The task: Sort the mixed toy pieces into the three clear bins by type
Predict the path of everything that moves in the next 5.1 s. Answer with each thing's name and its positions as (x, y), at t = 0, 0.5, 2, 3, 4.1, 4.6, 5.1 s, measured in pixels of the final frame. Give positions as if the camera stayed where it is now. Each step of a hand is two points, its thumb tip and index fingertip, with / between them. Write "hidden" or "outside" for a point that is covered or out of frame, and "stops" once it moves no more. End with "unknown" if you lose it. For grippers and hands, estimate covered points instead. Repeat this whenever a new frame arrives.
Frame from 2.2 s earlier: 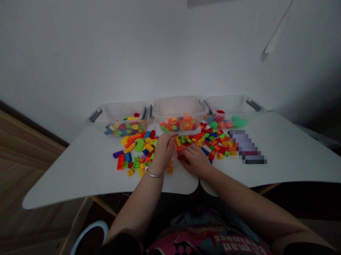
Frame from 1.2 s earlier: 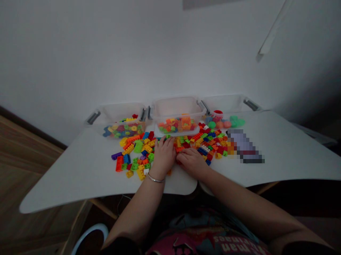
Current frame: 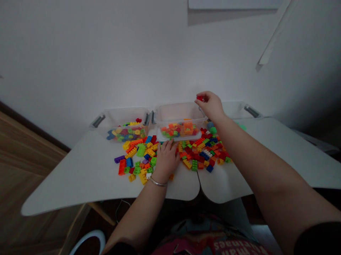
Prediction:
small lime green brick: hidden hidden (191, 143) (184, 109) hidden hidden hidden
left hand: (177, 152)/(178, 143) (177, 152)/(178, 145) (180, 153)/(179, 141) (180, 153)/(182, 145) (181, 153)/(182, 145) stops
right hand: (195, 100)/(196, 96) (190, 109)/(189, 105) (187, 145)/(185, 139) (182, 112)/(182, 106) (189, 153)/(191, 150) (187, 153)/(189, 149) (189, 148)/(188, 144)

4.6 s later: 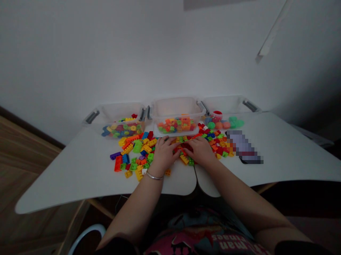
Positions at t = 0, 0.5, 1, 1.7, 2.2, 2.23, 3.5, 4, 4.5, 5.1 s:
long red brick: (185, 146) (187, 143) (195, 93) (182, 119) (182, 119) (182, 119) (182, 119) (182, 119) hidden hidden
small lime green brick: hidden hidden hidden hidden hidden hidden (190, 140) (197, 94) (175, 103) hidden
right hand: (184, 149)/(186, 145) (186, 144)/(185, 140) (196, 89)/(194, 84) (184, 102)/(182, 97) (186, 142)/(184, 139) (186, 143)/(183, 139) (187, 142)/(185, 137) (196, 96)/(196, 90) (174, 105)/(174, 101) (179, 104)/(175, 101)

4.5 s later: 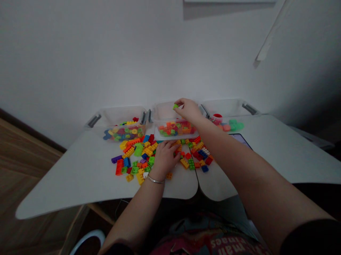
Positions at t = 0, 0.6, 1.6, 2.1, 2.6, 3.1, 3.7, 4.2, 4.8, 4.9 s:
wide lime green brick: (191, 164) (191, 164) (191, 164) (191, 164) (191, 164) (191, 162) (193, 150) (198, 102) (180, 127) (180, 127)
right hand: (175, 109)/(175, 105) (179, 108)/(176, 105) (197, 150)/(199, 139) (211, 151)/(215, 143) (202, 157)/(201, 148) (192, 167)/(188, 158) (192, 154)/(192, 145) (194, 106)/(197, 97) (186, 113)/(187, 107) (186, 112)/(187, 106)

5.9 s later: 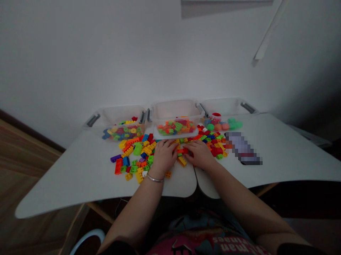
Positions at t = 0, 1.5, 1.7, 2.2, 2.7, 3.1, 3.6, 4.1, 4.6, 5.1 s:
small orange brick: (185, 151) (194, 106) (194, 106) hidden hidden hidden hidden hidden hidden hidden
small orange brick: (180, 151) (180, 151) (180, 151) (180, 151) (180, 151) (180, 151) (181, 148) (183, 149) (187, 140) (191, 136)
right hand: (185, 154)/(183, 147) (193, 108)/(192, 103) (194, 109)/(193, 103) (196, 115)/(194, 108) (183, 153)/(178, 150) (185, 152)/(184, 150) (186, 150)/(185, 147) (183, 151)/(180, 144) (188, 143)/(186, 139) (192, 138)/(191, 134)

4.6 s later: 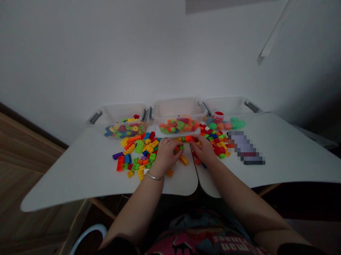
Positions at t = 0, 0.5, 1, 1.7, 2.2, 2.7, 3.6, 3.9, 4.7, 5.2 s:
small orange brick: (189, 139) (193, 134) (204, 93) hidden hidden hidden hidden hidden hidden hidden
small lime green brick: hidden (183, 153) (183, 153) (183, 153) (183, 153) (183, 153) (183, 152) (185, 147) (179, 98) hidden
left hand: (181, 150)/(182, 145) (179, 149)/(182, 144) (179, 150)/(183, 144) (179, 149)/(182, 144) (175, 146)/(177, 141) stops
right hand: (190, 142)/(188, 138) (193, 137)/(192, 133) (201, 93)/(201, 94) (195, 104)/(196, 102) (186, 145)/(181, 145) (188, 154)/(179, 150) (184, 155)/(181, 150) (185, 150)/(183, 146) (177, 99)/(179, 95) (171, 111)/(172, 109)

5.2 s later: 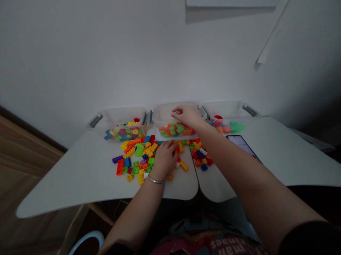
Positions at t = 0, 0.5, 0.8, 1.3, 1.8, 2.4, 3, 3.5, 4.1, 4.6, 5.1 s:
small lime green brick: hidden hidden hidden hidden hidden (189, 146) (192, 143) (206, 104) (170, 113) hidden hidden
right hand: (171, 115)/(173, 113) (189, 139)/(187, 137) (188, 150)/(188, 144) (190, 149)/(190, 144) (192, 149)/(192, 148) (189, 148)/(190, 144) (192, 144)/(191, 138) (205, 105)/(210, 97) (171, 114)/(171, 112) (170, 113)/(172, 113) (183, 151)/(179, 145)

